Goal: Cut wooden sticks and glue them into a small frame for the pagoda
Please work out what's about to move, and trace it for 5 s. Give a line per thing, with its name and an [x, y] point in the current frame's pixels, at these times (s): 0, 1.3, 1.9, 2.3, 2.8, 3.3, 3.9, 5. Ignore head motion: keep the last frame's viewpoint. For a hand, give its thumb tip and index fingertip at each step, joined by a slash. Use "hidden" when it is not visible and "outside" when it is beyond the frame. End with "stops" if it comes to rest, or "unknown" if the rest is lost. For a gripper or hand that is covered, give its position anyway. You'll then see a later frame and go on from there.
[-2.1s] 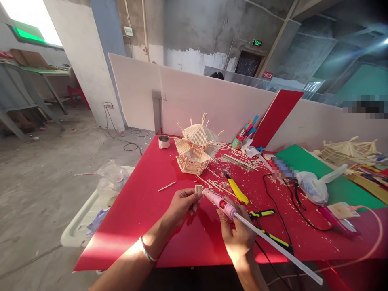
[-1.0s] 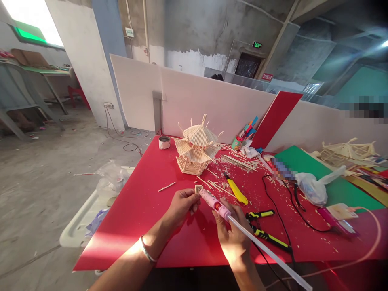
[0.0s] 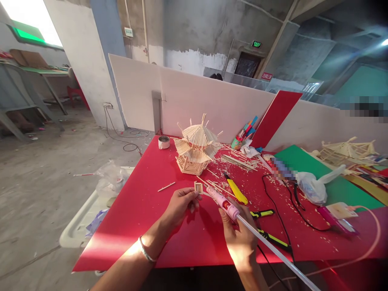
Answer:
pink hot glue gun: [224, 203] [220, 203] [215, 204] [215, 203] [213, 202] [221, 202] [217, 206] [213, 209]
left hand: [200, 191]/[200, 199] [202, 190]/[200, 195] [202, 193]/[202, 196] [202, 193]/[202, 195] [204, 194]/[205, 200] [200, 191]/[200, 196] [200, 192]/[197, 193] [200, 189]/[191, 191]
right hand: [223, 211]/[226, 200] [219, 212]/[223, 199] [217, 212]/[218, 200] [217, 211]/[219, 200] [215, 212]/[217, 199] [220, 211]/[223, 200] [218, 215]/[221, 203] [220, 217]/[218, 205]

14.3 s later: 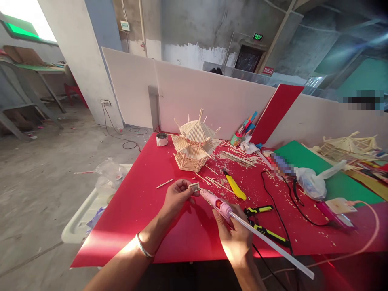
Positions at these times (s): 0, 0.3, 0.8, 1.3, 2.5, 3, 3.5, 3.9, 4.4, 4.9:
pink hot glue gun: [218, 204] [217, 204] [218, 204] [224, 200] [226, 198] [222, 203] stops
right hand: [217, 212]/[219, 204] [217, 213]/[218, 204] [218, 212]/[220, 204] [222, 209]/[223, 207] [225, 208]/[226, 204] [221, 212]/[224, 208] stops

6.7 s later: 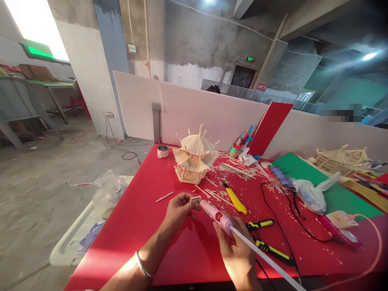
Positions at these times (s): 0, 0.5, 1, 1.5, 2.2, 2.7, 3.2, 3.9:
pink hot glue gun: [218, 216] [222, 216] [227, 207] [225, 205] [223, 212] [220, 213] [216, 215] [217, 214]
right hand: [218, 225]/[220, 216] [222, 225]/[224, 220] [230, 218]/[231, 214] [230, 214]/[228, 219] [224, 222]/[225, 216] [221, 225]/[224, 216] stops

